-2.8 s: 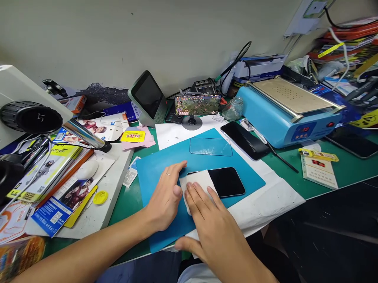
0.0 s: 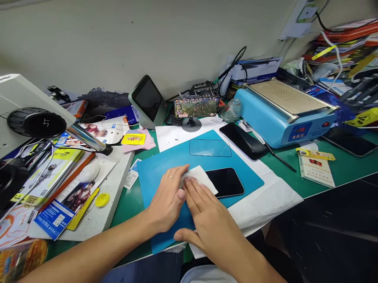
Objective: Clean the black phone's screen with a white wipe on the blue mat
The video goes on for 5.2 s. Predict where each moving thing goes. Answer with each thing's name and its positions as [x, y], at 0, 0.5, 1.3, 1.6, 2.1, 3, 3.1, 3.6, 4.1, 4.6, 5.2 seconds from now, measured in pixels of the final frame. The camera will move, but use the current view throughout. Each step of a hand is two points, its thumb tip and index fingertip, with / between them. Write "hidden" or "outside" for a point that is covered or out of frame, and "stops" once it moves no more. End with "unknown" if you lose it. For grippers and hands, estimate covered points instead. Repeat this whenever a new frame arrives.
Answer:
white wipe: [200, 181] [231, 175] [215, 183] [188, 165] [181, 162] stops
clear glass screen protector: [210, 148] [210, 148] [210, 148] [210, 148] [210, 148] [212, 184] [212, 183] [212, 186] [213, 189] [211, 186] [209, 182]
left hand: [184, 190]/[191, 167] [185, 192]/[191, 167] [183, 189]/[187, 162] [180, 209]/[178, 164] [200, 199]/[201, 175] [201, 202]/[198, 173] [201, 200]/[198, 175] [190, 184]/[188, 192] [193, 187]/[192, 175] [200, 200]/[194, 171] [199, 194]/[193, 172]
right hand: [172, 230]/[179, 185] [218, 209]/[222, 173] [221, 198]/[209, 187] [189, 161]/[181, 148] [213, 155]/[212, 139] [228, 192]/[216, 176] [229, 187]/[217, 178] [221, 198]/[213, 172] [228, 203]/[215, 185] [230, 198]/[216, 183] [229, 188]/[215, 177]

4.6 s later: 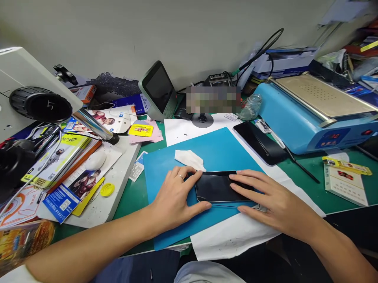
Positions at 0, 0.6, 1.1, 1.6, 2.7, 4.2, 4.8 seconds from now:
white wipe: [190, 160] [190, 160] [190, 160] [190, 160] [190, 160] [210, 183] [239, 186]
right hand: [243, 206]/[229, 188] [243, 195]/[229, 182] [243, 194]/[229, 184] [244, 195]/[230, 184] [236, 178]/[227, 168] [219, 202]/[203, 193] [247, 197]/[237, 189]

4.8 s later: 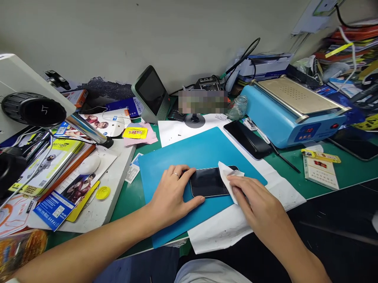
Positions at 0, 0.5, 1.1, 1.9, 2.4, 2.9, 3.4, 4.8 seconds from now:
white wipe: [230, 179] [216, 174] [209, 174] [217, 184] [205, 186] [238, 182] [241, 183] [195, 166]
left hand: [201, 194]/[197, 170] [201, 195]/[197, 166] [201, 195]/[198, 167] [203, 188]/[199, 166] [203, 189]/[201, 169] [207, 196]/[200, 168] [202, 195]/[200, 169] [192, 194]/[195, 159]
right hand: [237, 188]/[228, 182] [223, 183]/[211, 175] [215, 183]/[201, 175] [230, 196]/[212, 190] [212, 199]/[196, 191] [245, 200]/[231, 185] [236, 206]/[233, 184] [183, 197]/[181, 176]

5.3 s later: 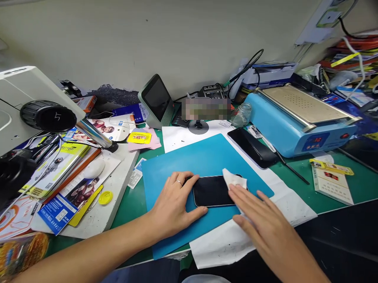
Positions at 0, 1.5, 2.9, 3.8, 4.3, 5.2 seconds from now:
white wipe: [234, 183] [227, 157] [225, 160] [225, 160] [225, 160] [231, 160]
clear glass screen protector: [219, 190] [219, 190] [219, 190] [219, 190] [217, 182] [199, 156]
left hand: [203, 206]/[201, 177] [203, 205]/[198, 169] [204, 204]/[200, 168] [203, 205]/[199, 169] [202, 194]/[198, 169] [204, 205]/[207, 182]
right hand: [232, 215]/[225, 190] [226, 172]/[219, 160] [194, 182]/[191, 180] [199, 189]/[196, 179] [228, 186]/[220, 185] [236, 154]/[236, 160]

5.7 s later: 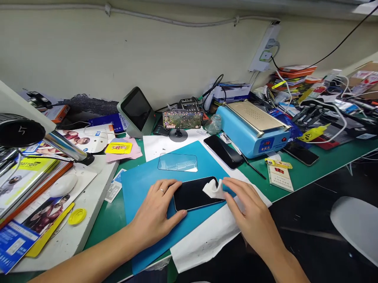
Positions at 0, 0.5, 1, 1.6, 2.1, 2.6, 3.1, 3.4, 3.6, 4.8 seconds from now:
white wipe: [214, 189] [210, 197] [198, 193] [203, 185] [209, 186] [191, 192] [181, 181] [184, 197] [177, 181] [185, 185]
left hand: [181, 207]/[184, 185] [182, 207]/[183, 183] [181, 207]/[183, 181] [183, 208]/[183, 179] [182, 208]/[181, 177] [181, 207]/[180, 176] [165, 193]/[171, 172] [166, 190]/[171, 171] [166, 190]/[172, 172] [168, 191]/[174, 176]
right hand: [227, 195]/[220, 182] [199, 230]/[205, 192] [180, 230]/[186, 191] [181, 216]/[194, 180] [195, 215]/[203, 181] [178, 233]/[182, 191] [159, 218]/[170, 181] [165, 239]/[172, 195] [158, 216]/[169, 181] [164, 221]/[175, 183]

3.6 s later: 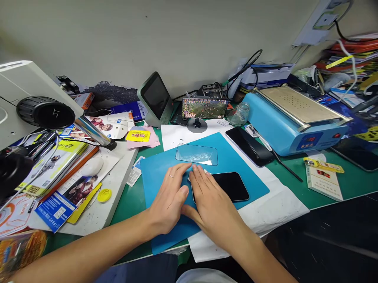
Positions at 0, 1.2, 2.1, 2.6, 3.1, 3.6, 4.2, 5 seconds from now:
white wipe: [198, 175] [206, 179] [208, 193] [206, 203] [218, 209] [201, 205] [201, 210] [216, 189]
left hand: [188, 184]/[193, 165] [190, 185]/[195, 169] [193, 185]/[197, 170] [204, 203]/[211, 199] [198, 192]/[196, 204] [200, 192]/[190, 206] [196, 189]/[188, 203] [194, 186]/[199, 182]
right hand: [178, 207]/[189, 173] [184, 212]/[195, 176] [210, 211]/[208, 184] [220, 206]/[214, 204] [234, 197]/[224, 192] [207, 201]/[202, 190] [209, 196]/[202, 196] [196, 216]/[208, 180]

